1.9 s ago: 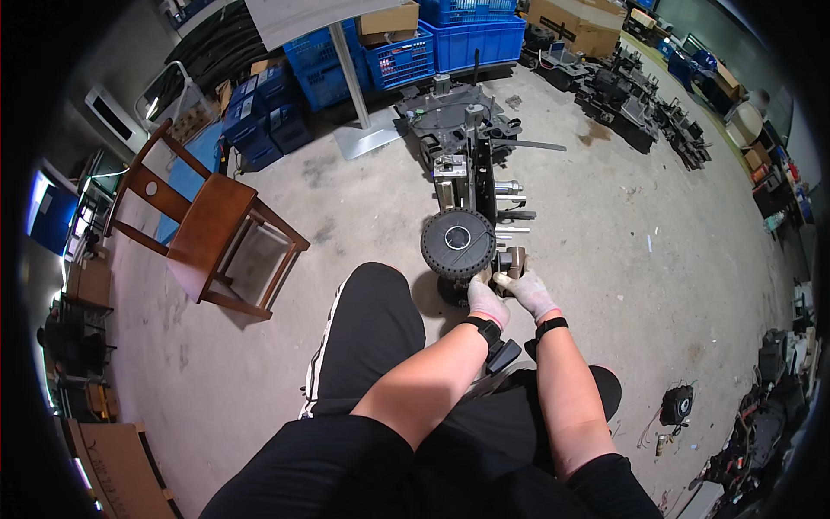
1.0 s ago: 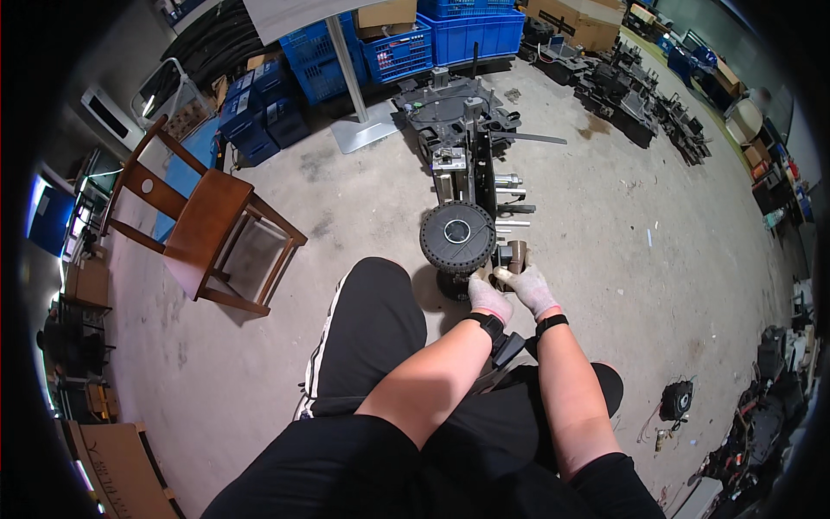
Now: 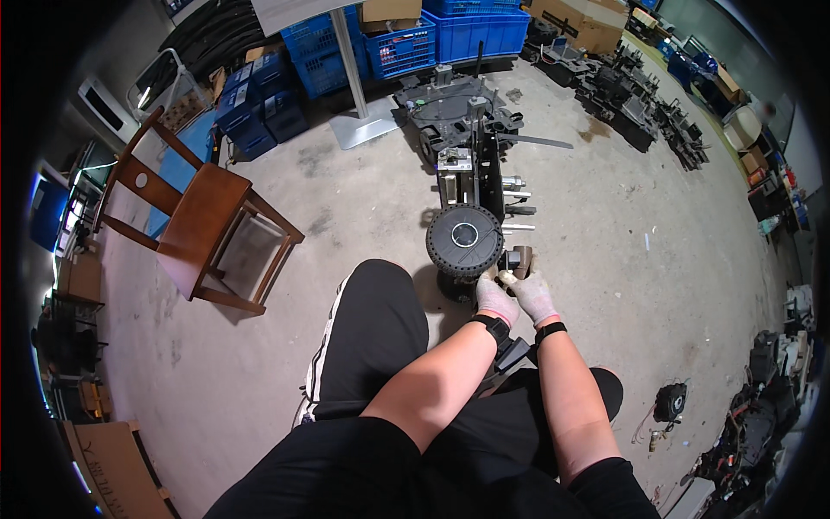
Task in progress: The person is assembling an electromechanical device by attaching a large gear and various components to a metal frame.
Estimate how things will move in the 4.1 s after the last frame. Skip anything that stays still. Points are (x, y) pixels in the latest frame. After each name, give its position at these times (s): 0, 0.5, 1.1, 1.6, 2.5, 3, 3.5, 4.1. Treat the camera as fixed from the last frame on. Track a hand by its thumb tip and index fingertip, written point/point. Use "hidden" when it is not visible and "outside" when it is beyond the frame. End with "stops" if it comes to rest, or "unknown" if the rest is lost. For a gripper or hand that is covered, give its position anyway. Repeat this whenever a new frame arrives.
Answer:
left hand: (491, 268)/(500, 262) (491, 270)/(498, 264) (497, 266)/(496, 268) (495, 285)/(489, 263) (497, 282)/(491, 270) (504, 273)/(499, 270) (508, 276)/(499, 267) (503, 272)/(494, 262)
right hand: (505, 273)/(515, 271) (503, 274)/(515, 271) (524, 257)/(529, 259) stops

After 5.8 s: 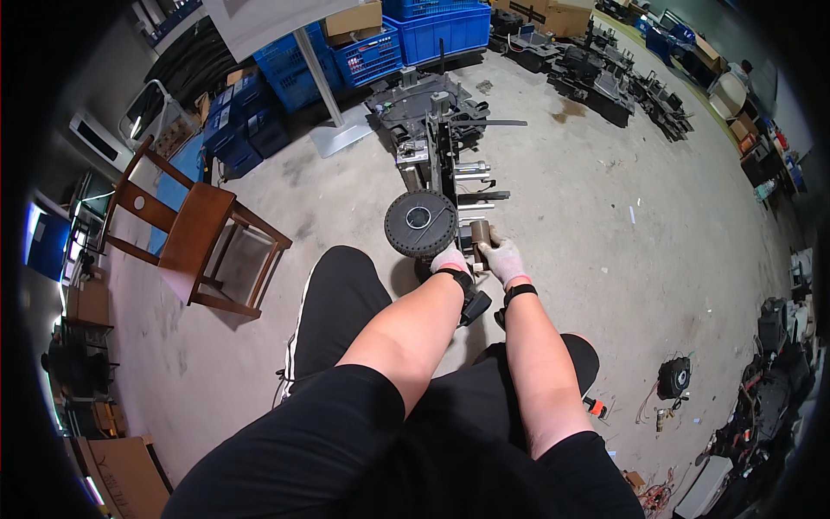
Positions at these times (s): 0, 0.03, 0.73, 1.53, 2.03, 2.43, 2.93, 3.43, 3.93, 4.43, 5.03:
left hand: (461, 274)/(455, 256) (462, 276)/(455, 258) (463, 263)/(458, 255) (464, 270)/(460, 258) (465, 265)/(454, 240) (468, 268)/(456, 250) (468, 259)/(458, 249) (467, 249)/(457, 246) (459, 270)/(449, 240) (463, 270)/(457, 258) (464, 261)/(458, 243)

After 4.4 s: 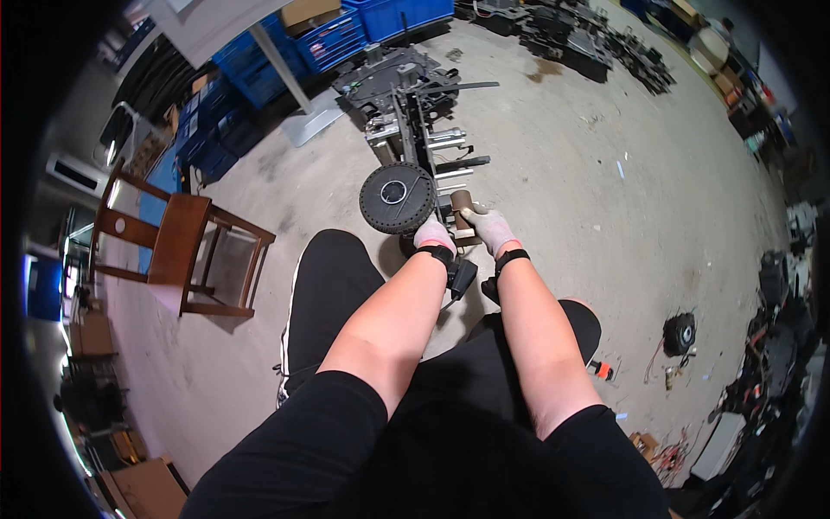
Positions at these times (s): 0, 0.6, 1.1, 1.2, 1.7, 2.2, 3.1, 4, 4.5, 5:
left hand: (448, 241)/(441, 229) (448, 232)/(440, 214) (450, 234)/(441, 222) (447, 231)/(443, 218) (448, 235)/(442, 229) (447, 243)/(438, 233) (433, 217)/(444, 207) (433, 221)/(447, 210) (431, 222)/(453, 215) (444, 221)/(453, 214)

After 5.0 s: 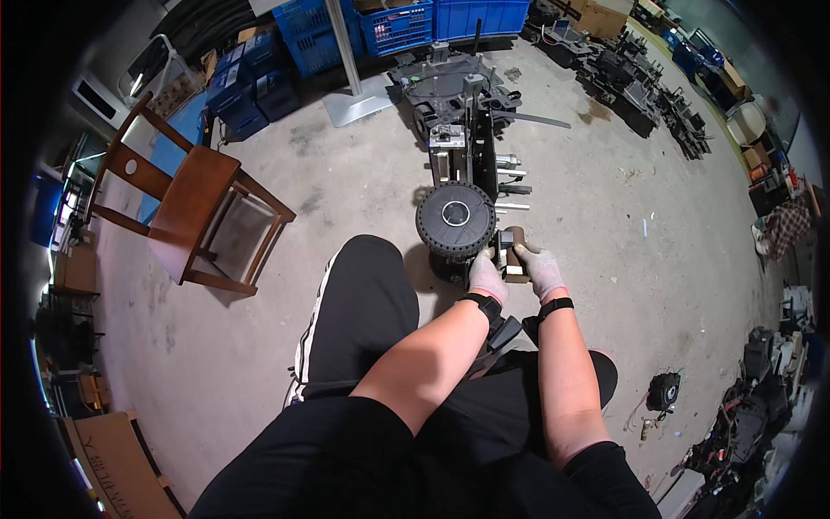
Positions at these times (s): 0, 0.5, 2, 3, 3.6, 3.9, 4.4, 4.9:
left hand: (489, 249)/(499, 244) (489, 254)/(494, 247) (485, 265)/(480, 250) (490, 260)/(482, 245) (493, 269)/(484, 262) (485, 265)/(477, 241) (494, 272)/(489, 255) (483, 255)/(478, 251)

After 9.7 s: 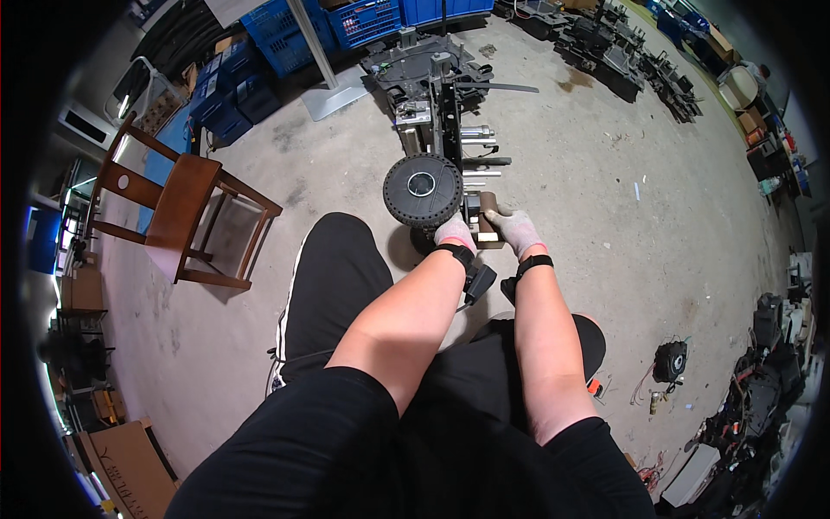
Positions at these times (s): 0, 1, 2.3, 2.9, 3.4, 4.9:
metal chassis frame with black wheel: (436, 151) (437, 151) (459, 162) (463, 162) (452, 157) (435, 153)
brown cylindrical component with bracket: (486, 214) (487, 215) (471, 208) (466, 209) (468, 211) (485, 216)
left hand: (466, 234)/(458, 218) (465, 234)/(458, 218) (439, 227)/(453, 223) (445, 230)/(460, 226) (443, 231)/(453, 230) (461, 234)/(467, 228)
right hand: (488, 213)/(491, 211) (485, 209)/(495, 206) (470, 207)/(476, 213) (463, 228)/(451, 213) (465, 227)/(455, 223) (484, 226)/(477, 223)

